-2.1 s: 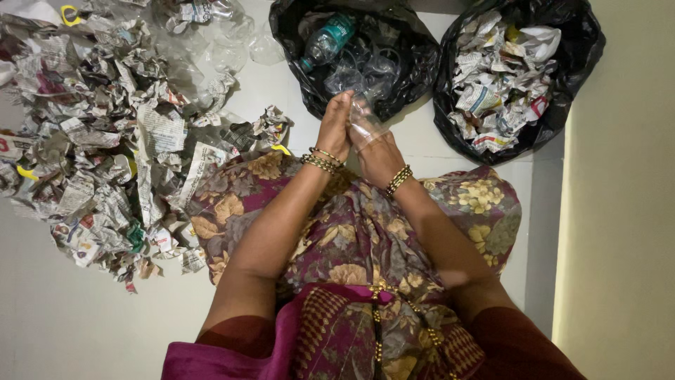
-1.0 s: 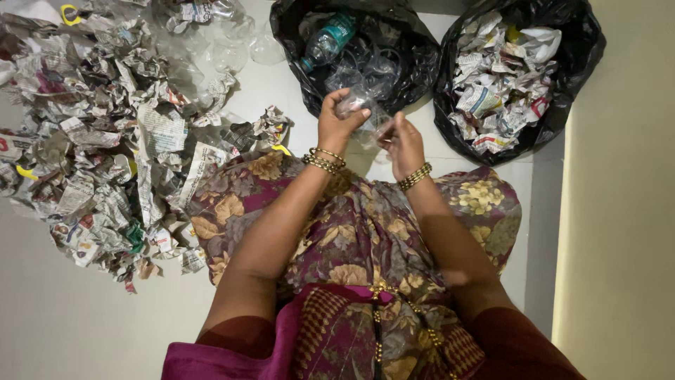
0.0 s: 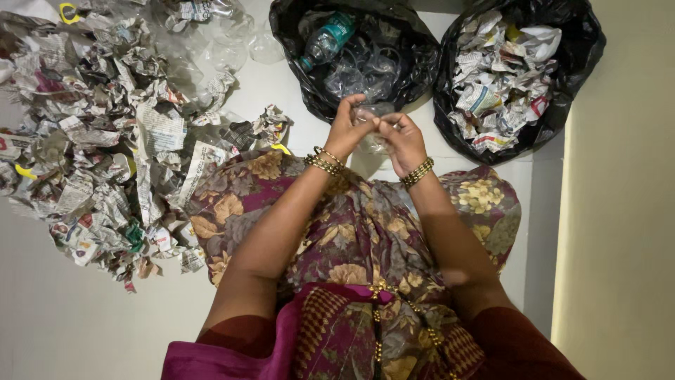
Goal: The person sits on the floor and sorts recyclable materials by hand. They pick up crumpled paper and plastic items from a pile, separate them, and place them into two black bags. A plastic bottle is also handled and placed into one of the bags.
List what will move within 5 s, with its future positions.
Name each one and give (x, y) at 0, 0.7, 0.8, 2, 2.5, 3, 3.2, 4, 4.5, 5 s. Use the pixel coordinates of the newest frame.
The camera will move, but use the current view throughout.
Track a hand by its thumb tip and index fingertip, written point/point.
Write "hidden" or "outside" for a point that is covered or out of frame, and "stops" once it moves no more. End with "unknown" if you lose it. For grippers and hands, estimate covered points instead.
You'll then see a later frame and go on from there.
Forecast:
clear plastic cup: (371, 125) (380, 121) (380, 120) (377, 52) (357, 73) stops
crumpled newspaper piece: (146, 179) (146, 179) (146, 179) (146, 179) (146, 179) (146, 179) (146, 179) (96, 118) (167, 138) (150, 131)
left hand: (376, 122)/(364, 97) (371, 117)/(369, 122) (370, 116)/(368, 123) (360, 91)/(359, 88) (339, 82)/(339, 79) (263, 77)/(247, 62) (204, 101)/(177, 86) (97, 137)/(100, 139) (152, 158)/(141, 160) (143, 156)/(142, 164)
right hand: (382, 124)/(384, 120) (399, 114)/(394, 114) (396, 116)/(393, 115) (398, 46)/(399, 44) (401, 109)/(403, 104) (356, 185)/(350, 169) (356, 183)/(351, 169) (352, 179)/(350, 175) stops

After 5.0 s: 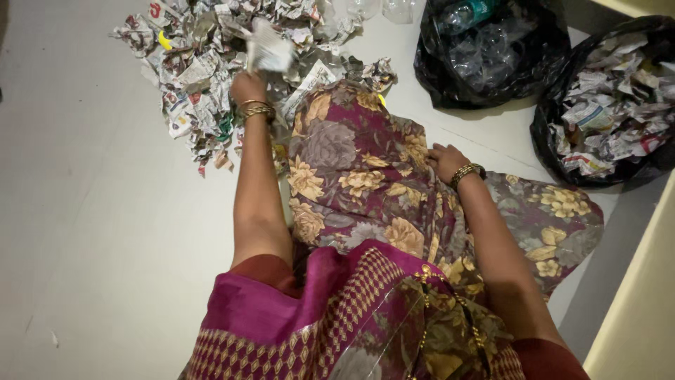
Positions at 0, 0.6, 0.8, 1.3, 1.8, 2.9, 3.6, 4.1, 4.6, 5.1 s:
crumpled newspaper piece: (269, 47) (312, 15) (301, 20) (244, 2) (470, 63) (471, 128) (462, 117) (473, 120) (476, 130) (477, 133)
left hand: (255, 68)/(250, 75) (281, 6)/(292, 1) (272, 14)/(278, 17) (241, 29)/outside (446, 71)/(452, 50) (462, 114)/(460, 110) (454, 95)/(454, 96) (467, 104)/(468, 97) (476, 109)/(481, 104) (475, 112)/(481, 108)
right hand: (429, 160)/(429, 153) (428, 159)/(427, 146) (429, 158)/(428, 145) (432, 156)/(430, 139) (514, 127)/(501, 100) (486, 133)/(489, 116) (494, 132)/(491, 121) (501, 128)/(503, 117) (513, 127)/(517, 121) (512, 125)/(509, 125)

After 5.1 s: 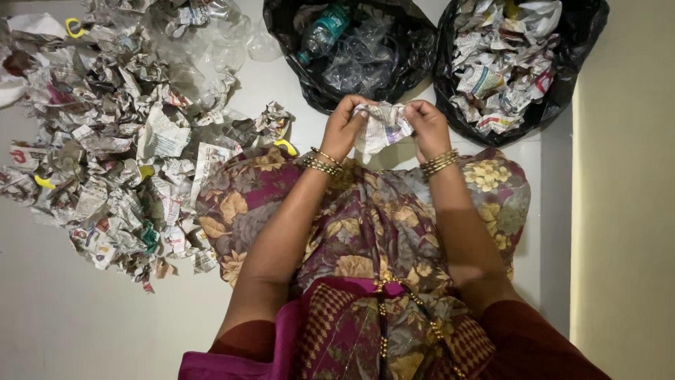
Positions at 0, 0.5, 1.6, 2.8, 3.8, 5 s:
crumpled newspaper piece: (382, 126) (368, 108) (391, 112) (371, 116) (376, 130) (378, 122)
left hand: (366, 112)/(369, 107) (341, 98)/(337, 95) (371, 126)/(375, 98) (368, 124)/(362, 109) (376, 129)/(374, 125) (379, 130)/(379, 122)
right hand: (405, 107)/(403, 108) (415, 106)/(417, 99) (388, 121)/(397, 102) (377, 125)/(391, 96) (388, 119)/(384, 107) (385, 126)/(385, 113)

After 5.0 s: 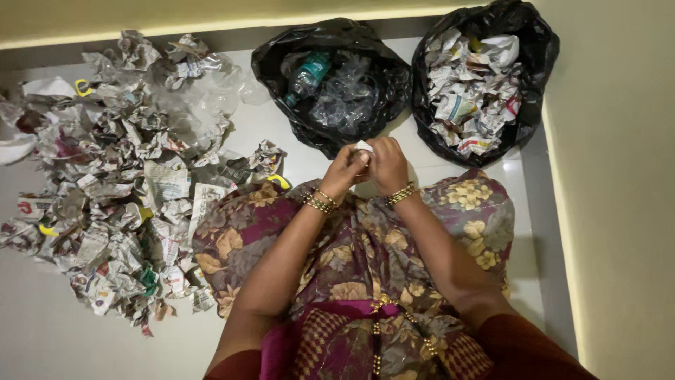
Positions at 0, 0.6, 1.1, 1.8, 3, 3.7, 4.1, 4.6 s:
crumpled newspaper piece: (363, 149) (350, 157) (350, 149) (392, 129) hidden hidden hidden hidden
small yellow paper cup: (145, 212) (145, 212) (145, 212) (145, 212) (145, 212) (145, 212) (142, 206) (158, 154)
left hand: (364, 156)/(365, 149) (351, 150)/(351, 151) (363, 157)/(350, 136) (360, 187)/(354, 162) (364, 246)/(357, 218) (187, 198)/(181, 191) (165, 199)/(166, 201) (177, 150)/(164, 143)
right hand: (369, 152)/(368, 141) (351, 173)/(359, 135) (367, 159)/(362, 148) (410, 134)/(401, 131) (333, 200)/(335, 191) (350, 192)/(338, 183) (351, 193)/(339, 185) (343, 194)/(336, 186)

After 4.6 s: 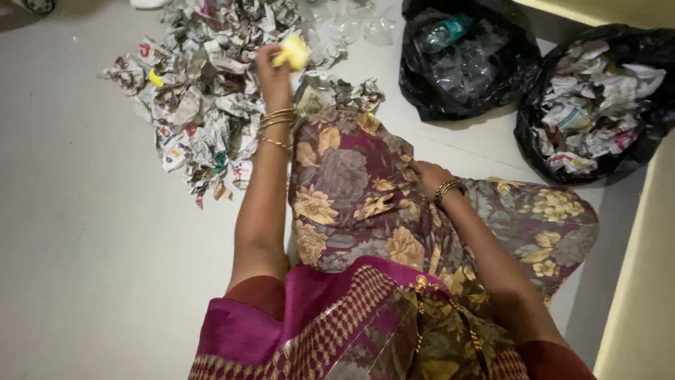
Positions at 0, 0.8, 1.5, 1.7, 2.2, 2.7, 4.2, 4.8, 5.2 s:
small yellow paper cup: (292, 53) (477, 123) (476, 126) (471, 127) (459, 129) (472, 122) (475, 122) (473, 118) (468, 119)
left hand: (288, 61)/(280, 49) (449, 115)/(452, 105) (453, 115)/(460, 111) (451, 115)/(457, 111) (442, 112)/(447, 112) (448, 112)/(460, 109) (455, 121)/(458, 108) (451, 117)/(455, 109) (448, 115)/(453, 112)
right hand: (415, 173)/(409, 163) (457, 141)/(462, 136) (452, 148)/(450, 131) (445, 151)/(441, 140) (439, 156)/(439, 144) (452, 145)/(443, 136) (447, 142)/(449, 135) (448, 144)/(441, 141) (441, 147)/(440, 145)

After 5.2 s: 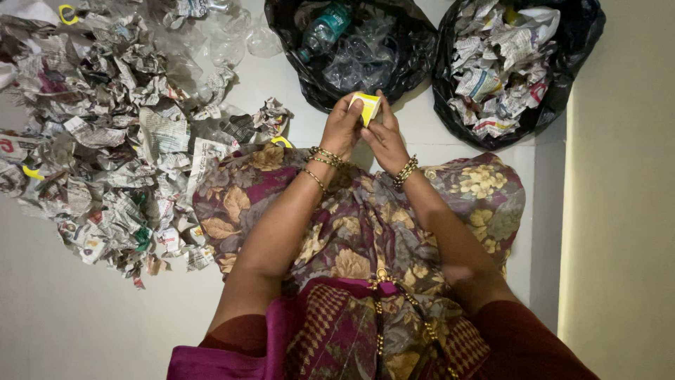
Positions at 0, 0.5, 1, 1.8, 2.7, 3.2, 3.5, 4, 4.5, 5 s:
left hand: (358, 100)/(363, 94) (354, 98)/(363, 99) (354, 96)/(365, 96) (359, 100)/(365, 93) (353, 98)/(361, 98) (357, 99)/(364, 100) (368, 109)/(364, 89) (362, 104)/(361, 92) (355, 99)/(360, 95) (365, 105)/(362, 91)
right hand: (363, 132)/(363, 130) (361, 132)/(366, 129) (365, 130)/(370, 126) (370, 126)/(364, 122) (361, 131)/(361, 120) (366, 128)/(368, 123) (379, 118)/(368, 114) (368, 123)/(363, 120) (364, 129)/(370, 131) (367, 122)/(359, 118)

